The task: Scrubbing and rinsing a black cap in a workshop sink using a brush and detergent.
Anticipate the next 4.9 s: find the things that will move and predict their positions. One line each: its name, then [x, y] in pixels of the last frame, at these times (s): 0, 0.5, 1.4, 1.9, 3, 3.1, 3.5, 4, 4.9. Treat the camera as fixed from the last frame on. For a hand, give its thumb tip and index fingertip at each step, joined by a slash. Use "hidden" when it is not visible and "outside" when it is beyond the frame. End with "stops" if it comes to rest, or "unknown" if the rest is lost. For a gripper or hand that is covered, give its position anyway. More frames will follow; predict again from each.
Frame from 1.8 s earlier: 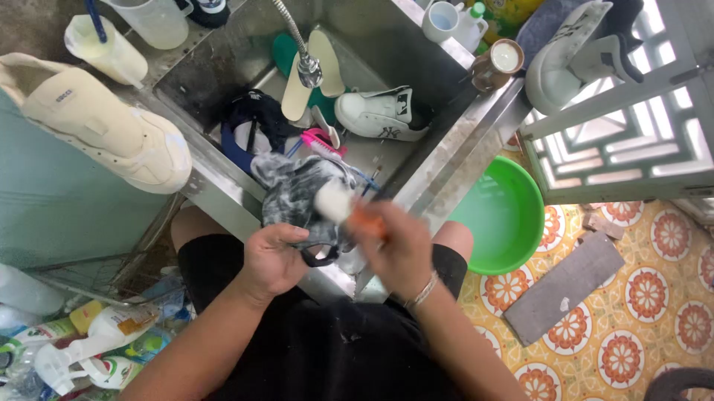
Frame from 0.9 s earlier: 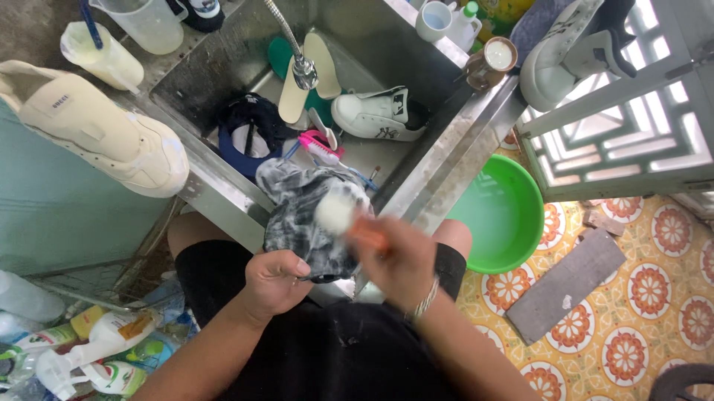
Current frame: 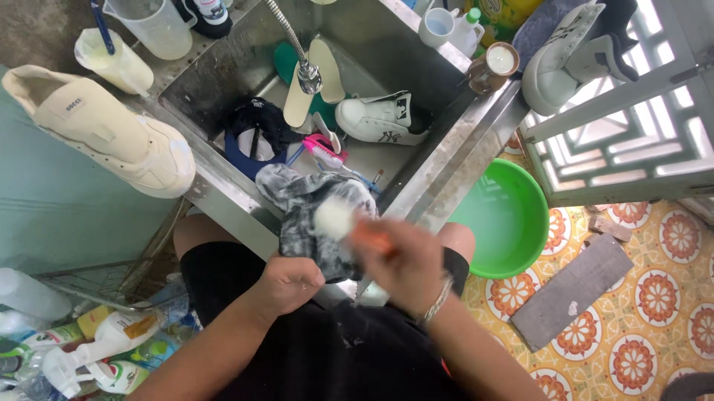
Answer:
black baseball cap: [315, 214] [322, 216] [318, 218] [320, 220] [332, 208] [329, 221] [323, 198] [327, 215] [331, 200]
orange-handled white scrub brush: [355, 229] [384, 204] [382, 216] [374, 223] [346, 256] [386, 211] [346, 253] [408, 192] [380, 190]
left hand: [327, 281]/[323, 282] [329, 286]/[327, 290] [317, 279]/[338, 243] [322, 285]/[334, 253] [339, 284]/[352, 249] [337, 281]/[344, 247] [303, 219]/[343, 233] [290, 213]/[342, 201] [259, 98]/[328, 126]
right hand: [363, 227]/[373, 211] [374, 219]/[381, 200] [378, 225]/[385, 209] [359, 248]/[370, 231] [341, 272]/[349, 253] [373, 230]/[382, 220] [365, 247]/[372, 238] [402, 197]/[412, 187] [348, 222]/[354, 200]

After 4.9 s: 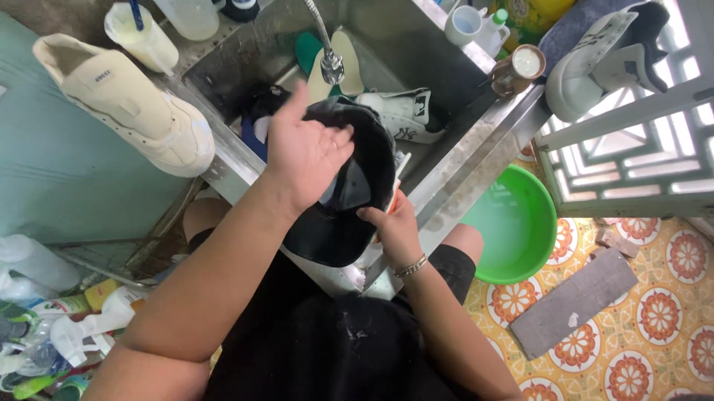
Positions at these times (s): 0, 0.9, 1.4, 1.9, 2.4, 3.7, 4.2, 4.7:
black baseball cap: [348, 189] [287, 146] [297, 148] [350, 169] [373, 179] [365, 191] [357, 204] [332, 239]
orange-handled white scrub brush: [397, 184] hidden hidden [413, 199] [370, 220] [399, 190] [384, 198] [342, 243]
left hand: [293, 79]/[357, 113] [282, 190]/[283, 197] [284, 189]/[286, 197] [331, 211]/[327, 192] [345, 224]/[345, 191] [337, 225]/[340, 197] [330, 232]/[334, 212] [305, 246]/[315, 211]
right hand: [363, 213]/[371, 191] [360, 200]/[363, 196] [345, 206]/[344, 201] [418, 210]/[424, 198] [378, 222]/[389, 222] [383, 191]/[390, 193] [375, 204]/[383, 199] [350, 242]/[357, 234]

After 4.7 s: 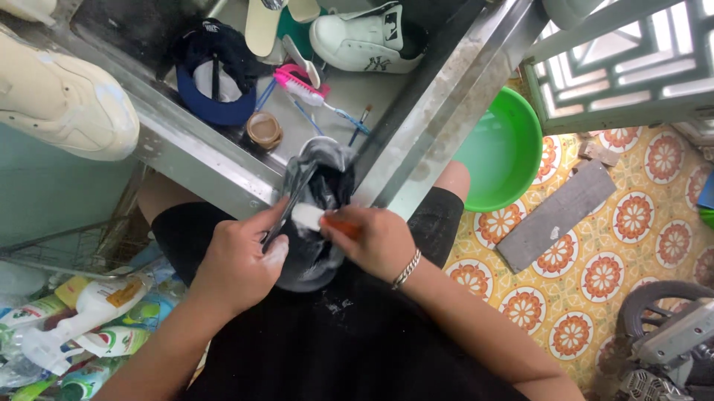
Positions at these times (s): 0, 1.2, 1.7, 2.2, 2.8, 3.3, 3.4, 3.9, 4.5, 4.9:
black baseball cap: [312, 223] [275, 242] [264, 239] [262, 236] [256, 236] [253, 241] [259, 238] [219, 177] [246, 158] [271, 128]
orange-handled white scrub brush: [325, 222] [284, 230] [286, 197] [296, 193] [285, 202] [255, 226] [257, 214] [350, 156] [348, 145] [313, 207]
left hand: [282, 237]/[286, 194] [239, 268]/[243, 256] [228, 268]/[232, 256] [224, 266]/[228, 253] [220, 267]/[226, 254] [216, 269]/[223, 252] [219, 269]/[224, 253] [196, 246]/[197, 227] [265, 226]/[223, 192] [296, 208]/[248, 170]
right hand: [333, 219]/[339, 208] [301, 230]/[294, 217] [294, 211]/[294, 197] [294, 205]/[293, 195] [284, 209]/[295, 200] [265, 234]/[265, 212] [263, 225]/[262, 207] [355, 163]/[345, 150] [353, 164]/[351, 148] [321, 216]/[328, 196]

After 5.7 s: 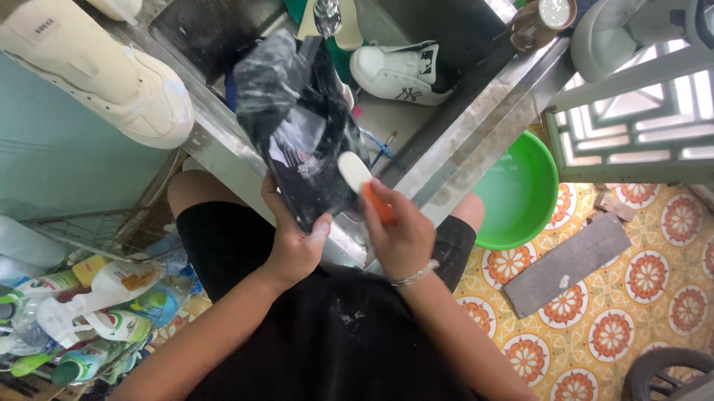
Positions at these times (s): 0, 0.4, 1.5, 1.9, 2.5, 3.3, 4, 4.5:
black baseball cap: [299, 131] [326, 144] [342, 115] [329, 126] [343, 130] [315, 145] [325, 150] [337, 159]
orange-handled white scrub brush: [367, 187] [334, 220] [342, 214] [349, 223] [339, 214] [373, 213] [380, 207] [379, 182]
left hand: [322, 220]/[279, 166] [234, 186]/[311, 159] [296, 168]/[341, 152] [286, 168]/[327, 160] [294, 167]/[332, 161] [296, 159]/[331, 150] [326, 172]/[345, 166] [344, 187]/[344, 160]
right hand: [357, 206]/[368, 191] [340, 231]/[345, 209] [351, 229]/[360, 209] [357, 231]/[363, 211] [346, 232]/[354, 210] [370, 225]/[381, 210] [374, 215]/[388, 204] [372, 203]/[385, 190]

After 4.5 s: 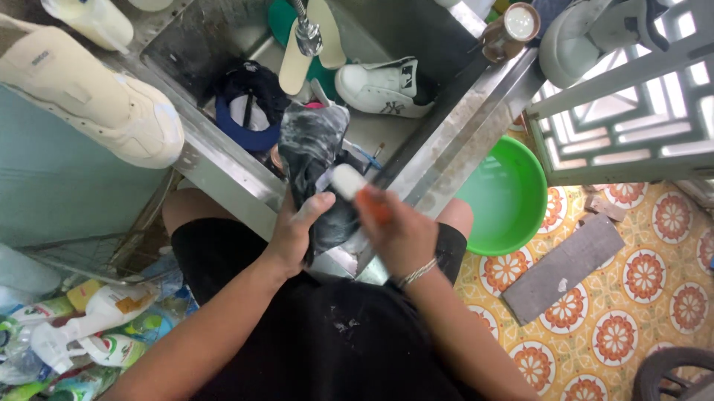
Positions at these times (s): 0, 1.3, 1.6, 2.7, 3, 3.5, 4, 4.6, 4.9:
black baseball cap: [319, 173] [349, 210] [352, 207] [330, 223] [326, 218] [319, 218] [261, 208] [269, 205] [305, 182]
orange-handled white scrub brush: [360, 193] [395, 197] [412, 184] [386, 121] [399, 125] [380, 135] [350, 179] [361, 155] [351, 210]
left hand: [326, 199]/[327, 174] [328, 190]/[320, 157] [306, 167]/[318, 175] [309, 160]/[323, 169] [303, 161]/[306, 173] [272, 151]/[301, 153] [207, 203]/[219, 177] [249, 236]/[252, 197] [305, 230]/[312, 186]
right hand: [355, 213]/[367, 200] [370, 221]/[387, 214] [386, 220]/[402, 205] [366, 156]/[372, 147] [373, 143]/[378, 148] [361, 174]/[369, 152] [340, 179]/[349, 168] [370, 178]/[365, 148] [355, 223]/[353, 202]

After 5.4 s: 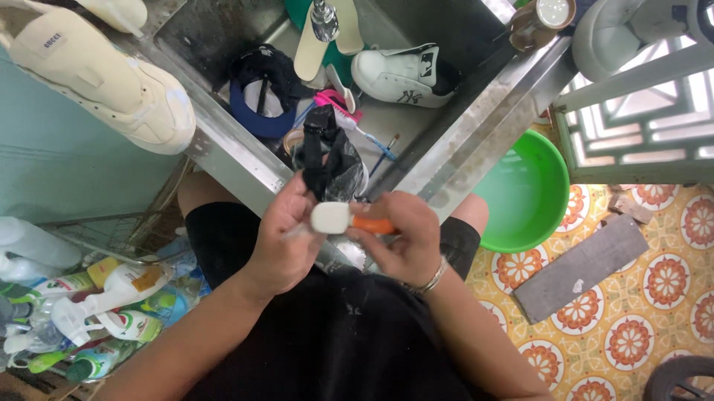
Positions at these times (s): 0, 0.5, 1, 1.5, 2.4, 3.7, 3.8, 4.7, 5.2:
black baseball cap: [330, 159] [325, 161] [327, 174] [324, 179] [309, 176] [322, 171] [321, 171] [326, 172] [347, 164]
orange-handled white scrub brush: [350, 219] [342, 224] [366, 193] [370, 193] [358, 201] [342, 197] [332, 208] [337, 224] [320, 226]
left hand: [328, 222]/[333, 167] [323, 234]/[334, 171] [331, 238]/[338, 186] [329, 243]/[342, 196] [278, 192]/[258, 155] [290, 203]/[288, 187] [292, 198]/[289, 185] [296, 213]/[303, 202] [321, 224]/[326, 196]
right hand: [351, 232]/[365, 218] [348, 235]/[355, 217] [376, 196]/[381, 185] [363, 204]/[372, 186] [322, 236]/[335, 188] [305, 228]/[315, 214] [304, 226]/[309, 215] [307, 219]/[326, 218] [324, 237]/[316, 210]

